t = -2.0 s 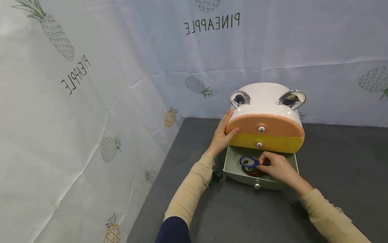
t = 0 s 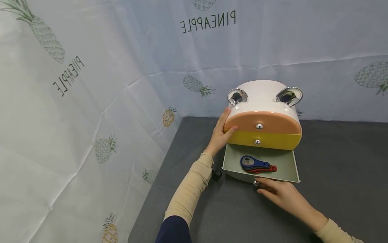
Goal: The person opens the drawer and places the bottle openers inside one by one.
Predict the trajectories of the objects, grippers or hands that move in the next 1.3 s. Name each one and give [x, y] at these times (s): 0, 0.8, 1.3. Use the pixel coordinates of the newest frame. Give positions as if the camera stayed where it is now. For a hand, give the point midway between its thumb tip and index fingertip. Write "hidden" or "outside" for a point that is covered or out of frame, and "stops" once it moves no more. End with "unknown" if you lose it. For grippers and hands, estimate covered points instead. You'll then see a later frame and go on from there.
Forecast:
blue bottle opener: [253, 163] [254, 155] hidden
right hand: [258, 189] [258, 174] unknown

